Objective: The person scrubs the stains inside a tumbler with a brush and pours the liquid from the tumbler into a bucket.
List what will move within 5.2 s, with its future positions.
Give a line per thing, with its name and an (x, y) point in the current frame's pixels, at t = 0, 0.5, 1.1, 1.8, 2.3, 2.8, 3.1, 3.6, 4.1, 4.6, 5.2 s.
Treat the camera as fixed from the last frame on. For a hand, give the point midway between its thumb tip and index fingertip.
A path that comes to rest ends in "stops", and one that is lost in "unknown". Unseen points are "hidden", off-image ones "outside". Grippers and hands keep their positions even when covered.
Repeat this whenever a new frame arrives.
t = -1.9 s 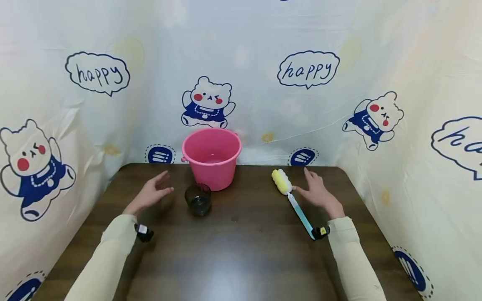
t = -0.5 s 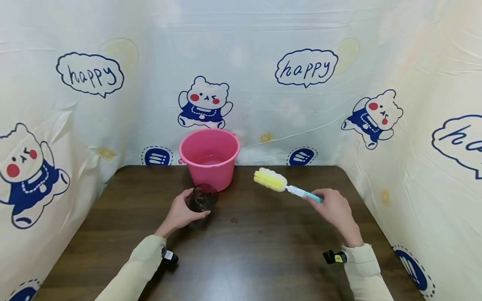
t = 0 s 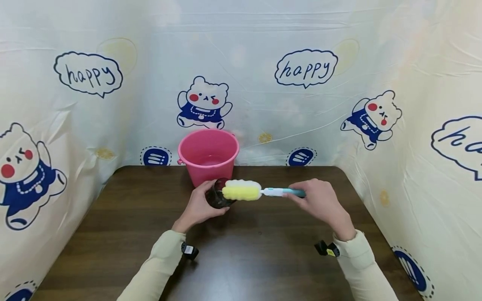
dark translucent tumbler: (220, 194) (227, 195) (233, 197) (236, 198) (237, 197) (238, 195) (235, 193) (234, 196) stops
sponge brush with blue handle: (268, 191) (256, 185) (256, 194) (259, 190) (259, 190) (260, 187) (258, 187) (258, 190) (260, 187) (260, 191) (258, 193)
left hand: (218, 196) (224, 196) (228, 199) stops
right hand: (280, 196) (267, 187) (264, 192) (264, 189) (265, 188) (269, 187) (269, 187) (269, 188) (271, 188) (271, 190) (269, 194)

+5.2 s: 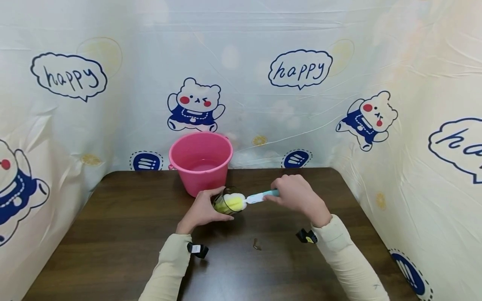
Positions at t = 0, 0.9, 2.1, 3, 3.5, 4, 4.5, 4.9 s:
right hand: (264, 199) (262, 200) (264, 207) (265, 206) (267, 208) stops

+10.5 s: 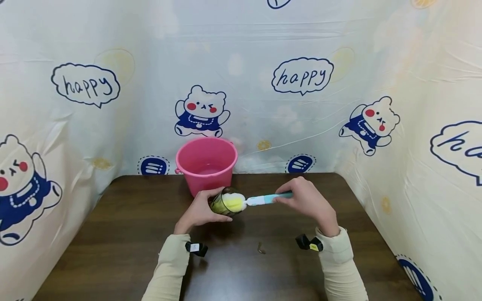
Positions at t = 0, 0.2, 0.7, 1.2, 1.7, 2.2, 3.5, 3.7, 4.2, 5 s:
sponge brush with blue handle: (255, 201) (254, 199) (255, 198) (257, 200) (258, 201) (255, 201) (260, 191) (259, 198) stops
right hand: (268, 201) (267, 200) (268, 198) (271, 200) (269, 198) (269, 199) (263, 186) (260, 193) (259, 193) (262, 189)

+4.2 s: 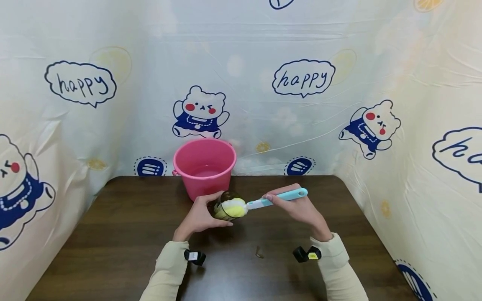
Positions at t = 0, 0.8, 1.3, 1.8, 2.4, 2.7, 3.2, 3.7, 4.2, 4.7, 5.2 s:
dark translucent tumbler: (225, 207) (226, 209) (229, 209) (235, 209) (237, 211) (229, 207) (227, 205) (231, 206) (231, 212) (232, 211) (232, 206)
sponge brush with blue handle: (258, 203) (257, 202) (267, 196) (260, 197) (259, 192) (257, 197) (254, 196) (255, 196) (259, 189) (251, 195) (255, 193)
right hand: (259, 197) (262, 193) (288, 180) (278, 178) (274, 173) (269, 175) (271, 172) (270, 173) (273, 168) (262, 172) (266, 169)

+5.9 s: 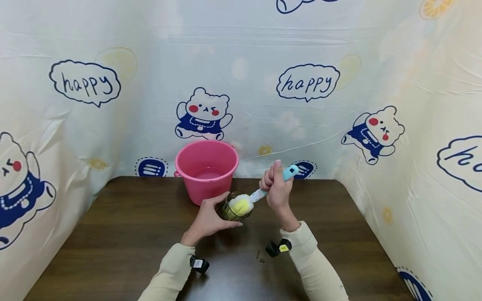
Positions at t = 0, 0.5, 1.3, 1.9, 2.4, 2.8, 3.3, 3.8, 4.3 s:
right hand: (270, 173) (272, 171) (275, 172) (273, 173) (268, 183) (268, 179) (269, 179) (268, 178) (265, 178)

